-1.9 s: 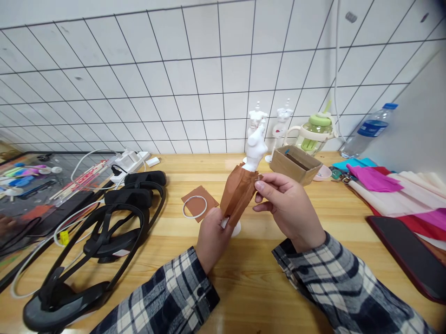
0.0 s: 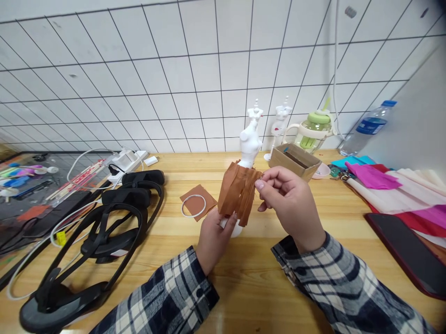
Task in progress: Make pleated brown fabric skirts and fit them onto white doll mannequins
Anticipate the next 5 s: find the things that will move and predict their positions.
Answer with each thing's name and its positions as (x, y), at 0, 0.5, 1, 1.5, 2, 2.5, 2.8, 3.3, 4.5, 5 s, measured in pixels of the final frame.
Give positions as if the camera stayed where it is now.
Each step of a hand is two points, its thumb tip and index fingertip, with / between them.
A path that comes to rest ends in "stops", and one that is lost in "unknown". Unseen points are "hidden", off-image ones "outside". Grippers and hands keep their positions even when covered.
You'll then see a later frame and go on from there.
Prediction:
white doll mannequin with brown pleated skirt: (242, 174) (234, 174) (233, 174) (231, 180) (228, 181) (239, 181) (239, 180) (237, 179) (239, 179) (239, 185)
left hand: (235, 214)/(238, 215) (233, 214)/(236, 215) (234, 214)/(237, 215) (236, 219)/(239, 219) (235, 219)/(236, 214) (236, 216)/(237, 216) (236, 217)/(239, 214) (235, 218)/(238, 217) (234, 217)/(237, 216) (237, 225)/(239, 225)
right hand: (255, 183)/(260, 184) (267, 182)/(265, 169) (258, 179)/(255, 180) (251, 189)/(250, 192) (250, 201)/(249, 201) (254, 186)/(255, 191) (255, 184)/(256, 189) (253, 185)/(252, 191) (255, 183)/(255, 188) (257, 189)/(265, 187)

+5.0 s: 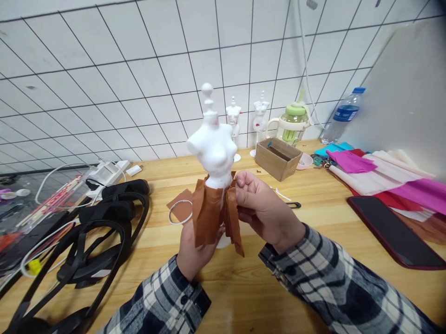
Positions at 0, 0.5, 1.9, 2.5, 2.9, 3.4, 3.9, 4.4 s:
white doll mannequin with brown pleated skirt: (217, 187) (186, 192) (218, 184) (216, 183) (219, 181) (206, 180) (207, 183) (211, 182)
left hand: (222, 228)/(225, 227) (223, 219)/(222, 217) (224, 224)/(224, 230) (223, 224)/(226, 231) (224, 224)/(228, 226) (227, 221)/(231, 225) (228, 221)/(230, 213) (231, 224)/(234, 227)
right hand: (228, 192)/(241, 187) (242, 176)/(236, 176) (229, 186)/(229, 182) (227, 189)/(222, 182) (232, 190)/(220, 176) (233, 191)/(227, 183) (218, 204)/(219, 208) (229, 197)/(228, 200)

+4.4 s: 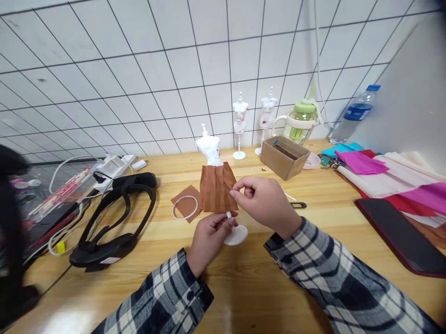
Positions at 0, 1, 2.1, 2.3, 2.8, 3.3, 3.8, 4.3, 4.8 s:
white doll mannequin with brown pleated skirt: (217, 178) (228, 181) (233, 182) (235, 183) (242, 185) stops
left hand: (236, 220)/(238, 223) (234, 224)/(238, 223) (241, 230)/(244, 228) (241, 230)/(243, 231) (245, 234)/(243, 240) (246, 233)/(245, 240) (245, 233)/(246, 234) stops
right hand: (234, 193)/(233, 196) (243, 182)/(242, 184) (243, 183)/(247, 187) (244, 180)/(246, 183) (255, 181)/(259, 184) (251, 183)/(257, 177) (254, 183)/(254, 181) (255, 183)/(251, 178) (257, 180)/(256, 178)

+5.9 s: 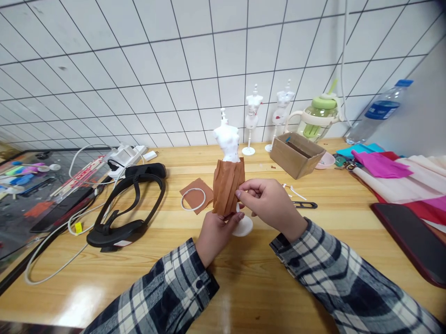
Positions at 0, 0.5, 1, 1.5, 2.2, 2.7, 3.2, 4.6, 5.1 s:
white doll mannequin with brown pleated skirt: (230, 173) (234, 173) (238, 174) (242, 175) (241, 175) (232, 174) (223, 167) (180, 196) (193, 189)
left hand: (245, 214)/(245, 208) (248, 218)/(251, 214) (250, 220)/(251, 226) (251, 221)/(252, 219) (251, 222)/(252, 224) (245, 217)/(249, 218) (235, 207)/(236, 205) unknown
right hand: (239, 194)/(236, 198) (252, 186)/(251, 192) (248, 185)/(246, 186) (259, 184)/(258, 185) (257, 178)/(257, 177) (234, 199)/(249, 206) (250, 180)/(264, 197) (229, 210)/(230, 227) (226, 217)/(225, 215)

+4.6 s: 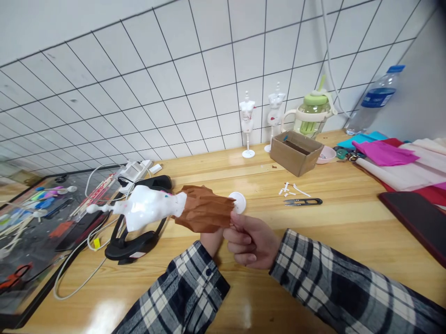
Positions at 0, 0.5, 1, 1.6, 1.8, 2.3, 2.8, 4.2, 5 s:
white doll mannequin with brown pleated skirt: (185, 206) (196, 198) (205, 186) (242, 228) (240, 231) (240, 214) (240, 215) (237, 216) (241, 215)
right hand: (231, 214)/(235, 230) (229, 221)/(229, 220) (253, 193)/(263, 187) (278, 198)/(278, 189) (264, 207)/(259, 206) (260, 211)/(257, 209) (261, 212)/(255, 210) (257, 218)/(250, 213) (261, 212)/(253, 208)

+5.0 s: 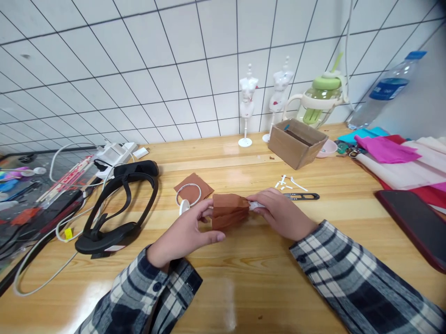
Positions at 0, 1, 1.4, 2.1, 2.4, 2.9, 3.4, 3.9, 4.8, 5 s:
white doll mannequin with brown pleated skirt: (233, 209) (244, 199) stops
thin white tape roll: (189, 194) (187, 196) (187, 196) (224, 215) (222, 215) (224, 214) (219, 227) (158, 183) (183, 199) (183, 199)
small white tape piece: hidden hidden hidden hidden hidden hidden (232, 249) (239, 226) (235, 241) (231, 244)
left hand: (225, 232)/(222, 200) (182, 197)/(185, 193) (185, 207)/(185, 207) (232, 236)/(242, 230) (229, 234)/(241, 223) (229, 236)/(238, 227) (223, 242)/(230, 242) (162, 189)/(161, 189) (231, 240)/(235, 247) (232, 246)/(234, 257)
right hand: (255, 206)/(246, 201) (268, 197)/(260, 181) (274, 203)/(260, 174) (236, 235)/(235, 217) (236, 229)/(240, 221) (242, 225)/(241, 221) (237, 249)/(238, 254) (245, 230)/(245, 231) (237, 236)/(238, 237) (239, 229)/(234, 212)

